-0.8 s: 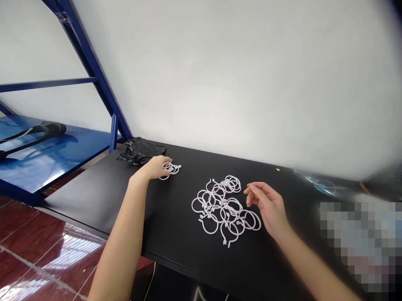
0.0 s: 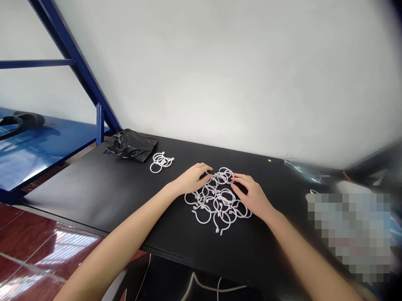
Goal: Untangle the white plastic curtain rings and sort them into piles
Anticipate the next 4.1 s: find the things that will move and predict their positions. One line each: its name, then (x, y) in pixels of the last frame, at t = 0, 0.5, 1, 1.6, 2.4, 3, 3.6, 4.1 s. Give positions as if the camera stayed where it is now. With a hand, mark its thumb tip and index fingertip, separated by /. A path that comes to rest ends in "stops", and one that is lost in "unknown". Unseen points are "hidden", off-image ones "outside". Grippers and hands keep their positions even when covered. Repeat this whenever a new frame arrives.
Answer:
white plastic curtain ring: (227, 176) (237, 174) (237, 171) (236, 176) (242, 175) (232, 185) (229, 188) (211, 167)
left hand: (212, 176)/(215, 171) (210, 174)/(212, 172) (218, 179)/(221, 170) (230, 182)/(222, 188) (220, 173)/(218, 182) (234, 195)/(232, 174) (236, 198)/(238, 184) (218, 172)/(215, 159)
right hand: (232, 184)/(228, 181) (241, 177)/(238, 174) (242, 178)/(245, 176) (241, 179)/(241, 175) (246, 173)/(245, 172) (232, 184)/(235, 183) (234, 193)/(231, 188) (236, 186)/(240, 172)

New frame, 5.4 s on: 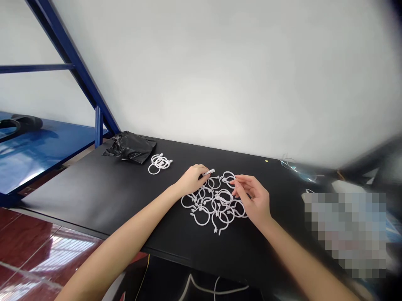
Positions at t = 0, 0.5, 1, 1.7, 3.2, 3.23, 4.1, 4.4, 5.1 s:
white plastic curtain ring: (207, 175) (224, 181) (225, 195) (163, 155) hidden hidden hidden hidden hidden
white plastic curtain ring: hidden hidden (200, 180) (200, 180) (197, 173) (196, 172) (224, 189) (223, 190) (158, 159)
left hand: (212, 175)/(214, 176) (223, 180)/(226, 188) (225, 193)/(225, 195) (170, 146)/(167, 152) (191, 170)/(195, 171) (192, 169)/(195, 170) (225, 185)/(223, 195) (222, 185)/(216, 196) (159, 155)/(155, 156)
right hand: (236, 183)/(235, 179) (230, 192)/(229, 180) (226, 199)/(222, 203) (237, 188)/(236, 179) (238, 185)/(235, 182) (238, 185)/(235, 182) (227, 192)/(225, 193) (225, 193)/(222, 192) (234, 185)/(232, 182)

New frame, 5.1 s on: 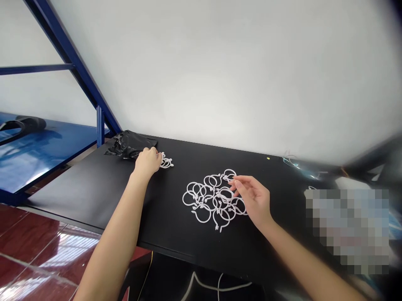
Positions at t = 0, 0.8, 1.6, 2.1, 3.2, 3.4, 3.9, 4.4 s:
white plastic curtain ring: (215, 181) (214, 180) (220, 185) (224, 190) (163, 159) (162, 169) (164, 176) (164, 176)
left hand: (159, 153)/(156, 155) (210, 178)/(209, 178) (217, 180)/(219, 181) (223, 188)/(219, 203) (167, 149)/(163, 156) (167, 148)/(165, 154) (205, 175)/(210, 177) (167, 165)/(167, 168)
right hand: (235, 183)/(233, 180) (236, 180)/(233, 180) (226, 189)/(224, 184) (221, 202)/(218, 207) (233, 188)/(231, 182) (234, 189)/(232, 183) (233, 189)/(230, 185) (233, 188)/(229, 186)

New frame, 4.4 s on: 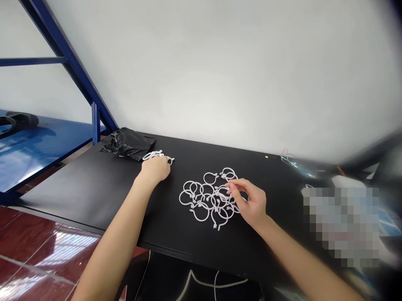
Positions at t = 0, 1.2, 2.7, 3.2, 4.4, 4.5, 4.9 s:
white plastic curtain ring: (210, 178) (219, 184) (149, 173) stops
white plastic curtain ring: (228, 173) (228, 173) (230, 175) (227, 175) (232, 178) (231, 180) (234, 185)
left hand: (166, 163)/(165, 166) (223, 194)/(225, 180) (194, 169)/(197, 162) (218, 181)/(225, 180) (230, 174)/(234, 170) (232, 180)/(236, 170) (236, 188)/(233, 196)
right hand: (232, 187)/(228, 185) (228, 182)/(224, 178) (235, 176)/(233, 175) (231, 180)/(228, 180) (232, 181)/(232, 179) (233, 183)/(233, 182) (230, 189)/(236, 197)

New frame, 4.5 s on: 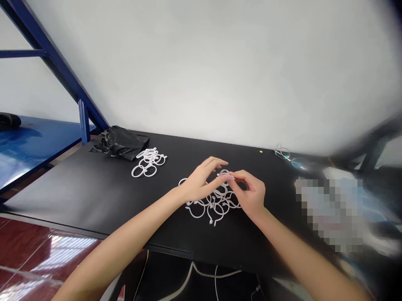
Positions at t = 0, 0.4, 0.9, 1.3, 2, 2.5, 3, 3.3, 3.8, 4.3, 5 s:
white plastic curtain ring: (225, 176) (229, 180) (200, 164) (175, 169) (134, 177) stops
white plastic curtain ring: hidden hidden (226, 180) (226, 180) (224, 179) (221, 174) (221, 174) (222, 174) (217, 174) (220, 176) (217, 180)
left hand: (227, 176)/(231, 165) (231, 183)/(229, 191) (207, 163)/(200, 168) (158, 162)/(153, 160) (216, 177)/(216, 174) (218, 181)/(221, 175) (217, 179)/(220, 172) (219, 181)/(222, 175) (217, 171)/(218, 170) (219, 173)/(217, 172) (221, 179)/(214, 182)
right hand: (228, 178)/(228, 178) (225, 184)/(231, 192) (239, 176)/(236, 172) (236, 178)/(233, 176) (230, 178)/(226, 181) (227, 175)/(223, 173) (224, 175)/(221, 170) (222, 179)/(220, 173) (221, 182)/(222, 172) (224, 180)/(222, 173) (219, 185)/(217, 184)

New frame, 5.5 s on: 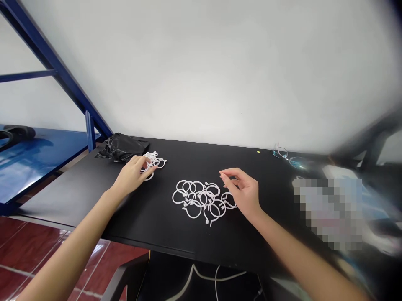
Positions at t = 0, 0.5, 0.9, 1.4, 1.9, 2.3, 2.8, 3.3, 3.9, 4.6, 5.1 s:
tangled bunch of white curtain rings: (203, 200) (203, 200) (196, 198) (213, 181) stops
white plastic curtain ring: (143, 170) (135, 173) (127, 175) stops
white plastic curtain ring: hidden hidden hidden hidden (200, 172) (199, 174) (200, 178) (193, 176) (203, 182) (208, 189) (152, 177)
left hand: (156, 167)/(151, 166) (152, 168)/(149, 167) (185, 204)/(187, 179) (213, 188)/(213, 167) (194, 171)/(202, 168) (199, 176)/(203, 170) (195, 176)/(199, 170) (192, 171)/(195, 168) (208, 177)/(206, 177) (208, 181)/(207, 195) (161, 179)/(160, 176)
right hand: (223, 176)/(221, 175) (223, 175)/(221, 176) (202, 216)/(198, 189) (215, 184)/(215, 171) (216, 182)/(216, 178) (209, 195)/(207, 179) (209, 195)/(207, 178) (208, 196)/(210, 184) (215, 185)/(210, 180) (210, 191)/(207, 191) (216, 188)/(216, 174)

